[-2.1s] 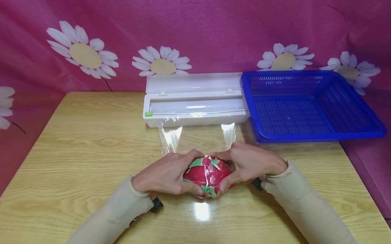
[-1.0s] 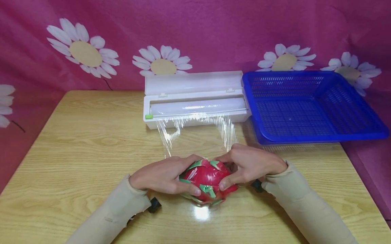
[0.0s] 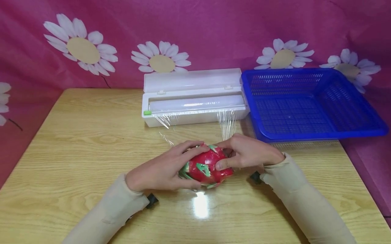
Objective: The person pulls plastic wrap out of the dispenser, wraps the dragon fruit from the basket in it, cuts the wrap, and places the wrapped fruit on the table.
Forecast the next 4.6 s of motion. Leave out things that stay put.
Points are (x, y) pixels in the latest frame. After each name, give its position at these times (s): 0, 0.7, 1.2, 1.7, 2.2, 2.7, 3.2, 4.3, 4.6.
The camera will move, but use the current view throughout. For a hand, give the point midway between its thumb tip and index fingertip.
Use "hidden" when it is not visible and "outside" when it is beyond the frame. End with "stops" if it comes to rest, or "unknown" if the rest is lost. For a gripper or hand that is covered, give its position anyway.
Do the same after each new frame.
red and green dragon fruit: (205, 167) (206, 162) (204, 160) (204, 155) (202, 150) (201, 148) (200, 143) (197, 140) (197, 141)
clear plastic wrap sheet: (198, 134) (199, 132) (199, 132) (199, 129) (199, 126) stops
left hand: (207, 165) (206, 162) (204, 160) (204, 156) (204, 149) (202, 147) (201, 142) (196, 137) (191, 130)
right hand: (213, 161) (214, 153) (213, 150) (215, 141) (207, 150) (208, 147) (208, 141) stops

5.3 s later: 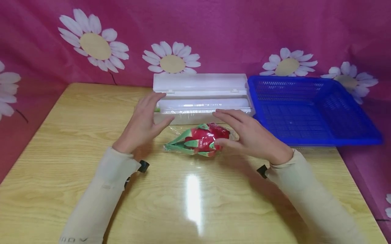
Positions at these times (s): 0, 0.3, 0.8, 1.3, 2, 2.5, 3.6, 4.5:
left hand: (173, 107) (166, 104) (167, 105) (166, 107) (163, 113) (163, 117) stops
right hand: (216, 129) (213, 120) (197, 109) (171, 104) (158, 105) (159, 111) (159, 114) (164, 110)

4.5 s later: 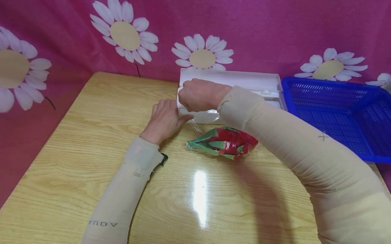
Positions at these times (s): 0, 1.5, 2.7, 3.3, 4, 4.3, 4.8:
green slide cutter: hidden (202, 110) (216, 109) (227, 110) (234, 111) (235, 111) (238, 111)
right hand: (191, 108) (206, 109) (218, 111) (229, 112) (239, 110) (241, 110) (244, 111)

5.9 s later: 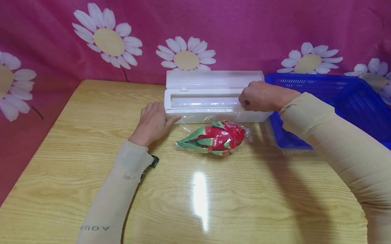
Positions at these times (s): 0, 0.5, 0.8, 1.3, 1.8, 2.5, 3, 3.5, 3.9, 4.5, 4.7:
green slide cutter: (244, 108) (249, 107) (255, 107) hidden hidden hidden hidden hidden hidden hidden hidden
right hand: (247, 109) (250, 108) (257, 107) (261, 107) (258, 106) (255, 104) (255, 105) (256, 106) (257, 105) (258, 102) (260, 100)

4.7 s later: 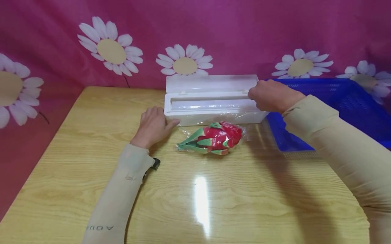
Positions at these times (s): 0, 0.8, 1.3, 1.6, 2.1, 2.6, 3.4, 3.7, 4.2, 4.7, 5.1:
clear plastic wrap sheet: (213, 129) (213, 129) (213, 129) (214, 130) (213, 129) (214, 132) (214, 134) (214, 135) stops
left hand: (175, 119) (175, 126) (183, 128) (188, 127) (193, 124) (194, 124) (194, 124) (194, 125) (196, 127) (202, 137) (203, 137)
right hand: (256, 102) (255, 114) (252, 118) (253, 119) (246, 120) (245, 119) (245, 119) (244, 119) (243, 120) (239, 126) (235, 130)

